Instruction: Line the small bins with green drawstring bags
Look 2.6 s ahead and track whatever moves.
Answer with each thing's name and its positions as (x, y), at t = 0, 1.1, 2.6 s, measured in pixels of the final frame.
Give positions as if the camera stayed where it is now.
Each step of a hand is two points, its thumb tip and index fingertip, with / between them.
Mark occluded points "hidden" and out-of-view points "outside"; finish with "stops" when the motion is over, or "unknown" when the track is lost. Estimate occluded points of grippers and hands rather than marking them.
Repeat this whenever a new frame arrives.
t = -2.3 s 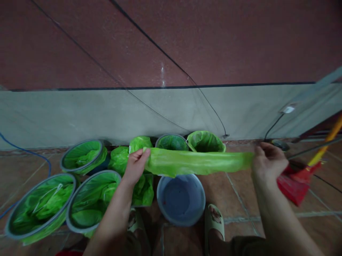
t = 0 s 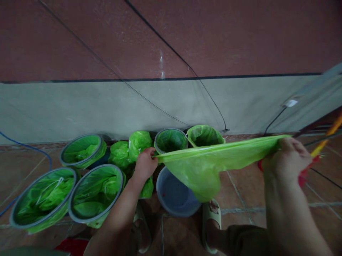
green drawstring bag: (208, 164) (204, 151) (238, 146)
left hand: (153, 159)/(157, 152) (156, 159)/(155, 147) (196, 168)/(201, 163)
right hand: (278, 141)/(282, 142) (247, 133)/(246, 135) (227, 160)/(222, 154)

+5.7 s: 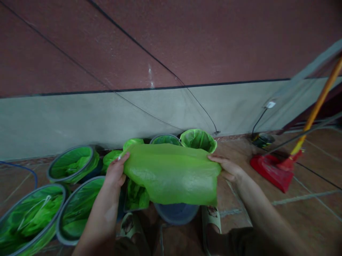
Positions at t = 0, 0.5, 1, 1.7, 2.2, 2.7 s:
green drawstring bag: (172, 173) (166, 165) (168, 162) (164, 172) (165, 172) (144, 183)
left hand: (132, 150)/(129, 151) (124, 156)/(120, 145) (120, 155)/(122, 148) (121, 160)/(121, 159) (118, 154)/(115, 154) (114, 167)/(115, 165)
right hand: (206, 158)/(206, 156) (211, 158)/(208, 153) (215, 152)/(213, 143) (202, 167)/(199, 168) unknown

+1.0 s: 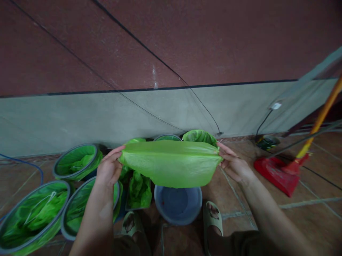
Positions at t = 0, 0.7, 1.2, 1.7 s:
green drawstring bag: (171, 162) (166, 171) (168, 171) (147, 182)
left hand: (124, 154)/(125, 147) (124, 159)/(124, 158) (122, 153)/(119, 153) (117, 165)/(118, 164)
right hand: (218, 153)/(216, 144) (204, 168)/(202, 169) unknown

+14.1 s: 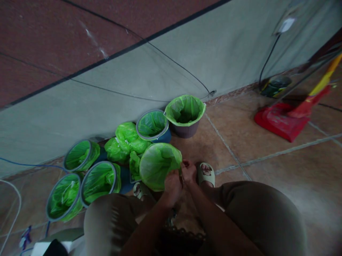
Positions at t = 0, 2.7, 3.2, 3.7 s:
green drawstring bag: (160, 166) (167, 161) stops
small blue-grey round bin: (160, 169) (167, 164) stops

